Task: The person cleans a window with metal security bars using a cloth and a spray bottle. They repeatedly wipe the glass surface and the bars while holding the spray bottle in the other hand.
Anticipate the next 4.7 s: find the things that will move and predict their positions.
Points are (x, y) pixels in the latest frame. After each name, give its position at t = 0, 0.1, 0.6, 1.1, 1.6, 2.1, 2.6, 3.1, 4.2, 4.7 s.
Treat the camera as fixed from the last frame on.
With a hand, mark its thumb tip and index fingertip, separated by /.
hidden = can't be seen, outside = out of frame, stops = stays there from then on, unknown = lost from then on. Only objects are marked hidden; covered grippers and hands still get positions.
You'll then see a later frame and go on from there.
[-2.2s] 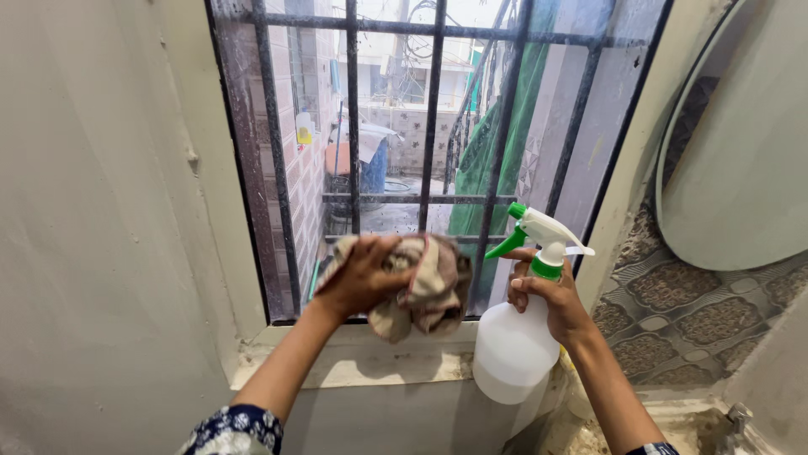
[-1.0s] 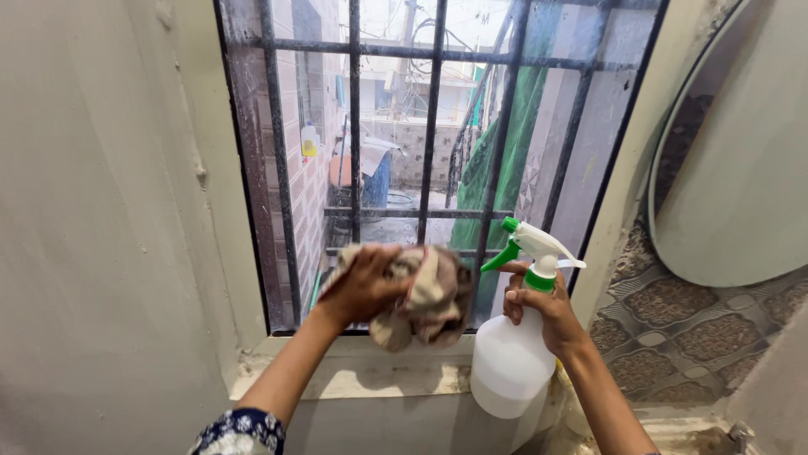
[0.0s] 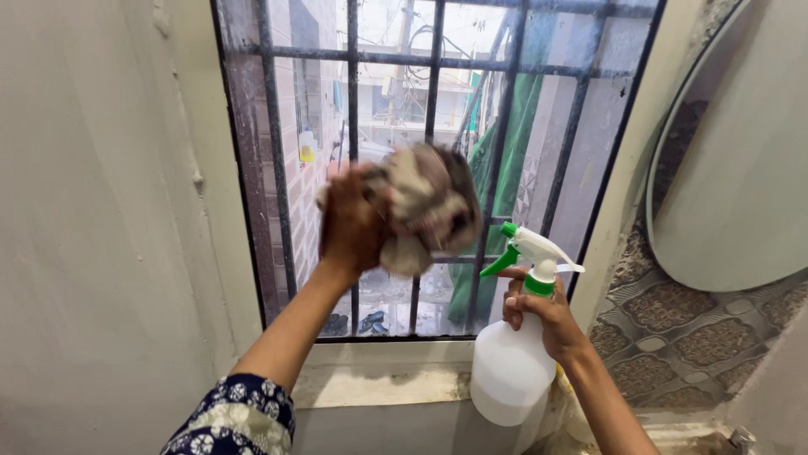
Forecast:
beige and brown cloth: (410, 206) (415, 251) (378, 335) (369, 121) (398, 289) (336, 311) (401, 181) (401, 326) (405, 310) (339, 265)
left hand: (391, 207)/(391, 186) (408, 248)/(413, 233) (382, 329)/(415, 340) (372, 144)/(363, 92) (392, 288)/(407, 273) (336, 296)/(370, 316) (387, 186)/(380, 158) (397, 325)/(417, 322) (399, 304)/(418, 302) (342, 253)/(371, 266)

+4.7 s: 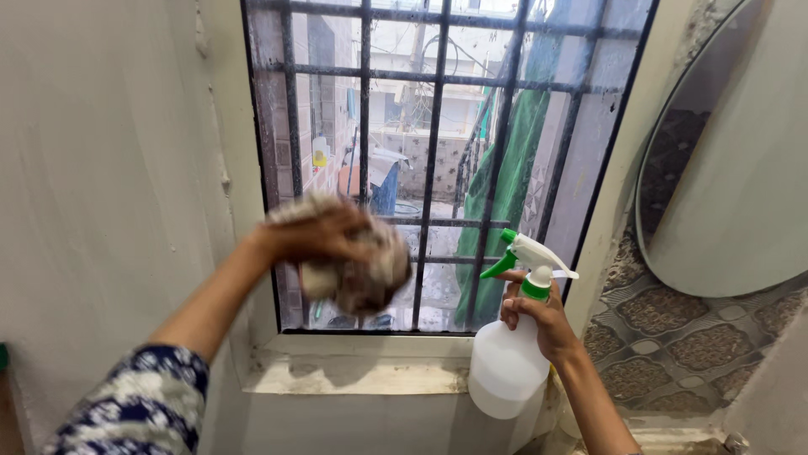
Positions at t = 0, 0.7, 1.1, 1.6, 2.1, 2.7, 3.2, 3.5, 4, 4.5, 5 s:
beige and brown cloth: (350, 258) (409, 284) (372, 331) (376, 152) (399, 307) (329, 240) (410, 270) (401, 334) (379, 129) (410, 275) (361, 288)
left hand: (352, 247)/(380, 260) (406, 283)/(419, 276) (372, 314)/(406, 334) (369, 162)/(345, 128) (397, 307)/(414, 300) (323, 226)/(333, 213) (402, 264)/(404, 256) (396, 330)/(415, 321) (365, 133)/(359, 103) (397, 274)/(409, 258) (364, 271)/(398, 296)

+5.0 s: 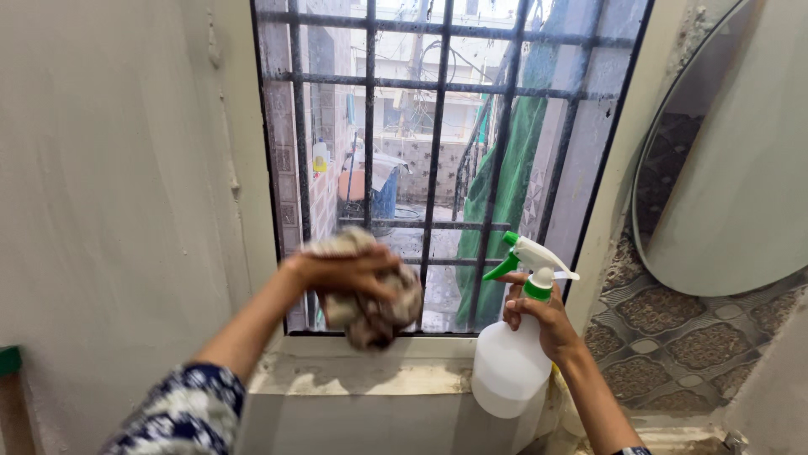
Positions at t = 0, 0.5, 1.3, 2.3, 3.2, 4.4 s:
beige and brown cloth: (364, 289) (410, 168) (358, 297) (406, 340) (403, 273) (398, 267)
left hand: (366, 272)/(401, 297) (401, 178)/(391, 141) (360, 283)/(392, 295) (399, 334)/(420, 326) (391, 275)/(397, 251) (382, 267)/(383, 253)

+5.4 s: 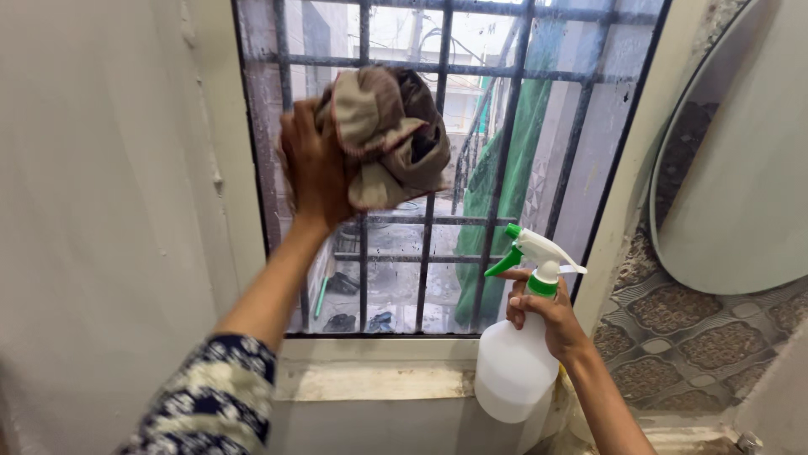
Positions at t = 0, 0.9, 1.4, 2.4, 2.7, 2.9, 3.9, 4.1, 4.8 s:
beige and brown cloth: (375, 139) (344, 318) (380, 165) (378, 325) (364, 132) (382, 215) (366, 155) (366, 238) (362, 137)
left hand: (365, 143)/(353, 107) (345, 306)/(381, 312) (375, 167)/(345, 144) (369, 304)/(384, 291) (338, 139)/(320, 109) (362, 207)/(353, 184) (356, 156)/(337, 116) (361, 232)/(343, 204) (339, 143)/(324, 101)

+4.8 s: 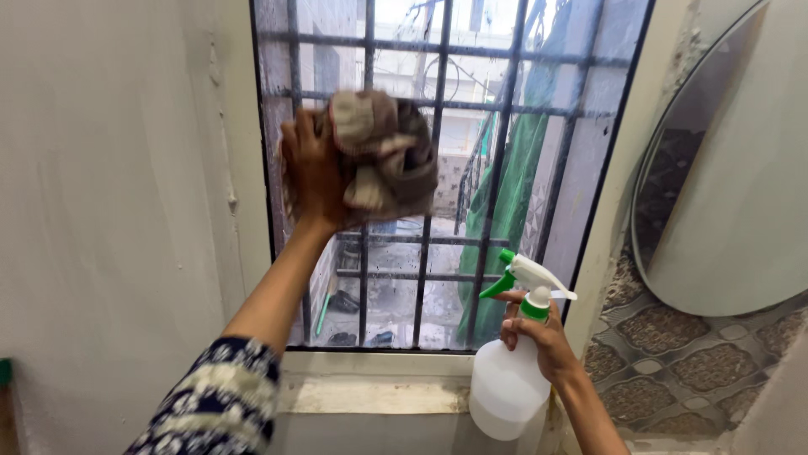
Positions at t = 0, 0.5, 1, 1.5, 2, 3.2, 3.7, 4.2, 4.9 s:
beige and brown cloth: (371, 157) (372, 329) (357, 214) (375, 307) (372, 233) (374, 180) (380, 346) (374, 180) (359, 347)
left hand: (349, 162)/(337, 123) (364, 320)/(364, 306) (330, 208)/(322, 172) (364, 298)/(364, 282) (348, 236)/(343, 195) (360, 187)/(358, 165) (367, 338)/(370, 319) (355, 187)/(341, 160) (357, 328)/(370, 320)

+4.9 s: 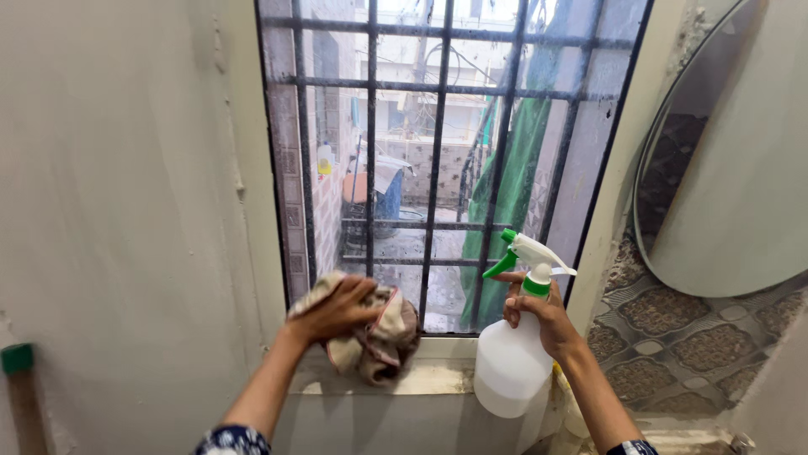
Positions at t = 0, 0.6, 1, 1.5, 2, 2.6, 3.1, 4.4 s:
beige and brown cloth: (366, 327) (379, 219) (373, 329) (394, 133) (387, 333) (390, 142) (413, 321) (380, 310)
left hand: (364, 310)/(377, 301) (366, 212)/(349, 187) (361, 322)/(367, 302) (375, 145)/(354, 109) (378, 330)/(388, 307) (383, 140)/(376, 116) (404, 317)/(417, 299) (371, 301)/(387, 288)

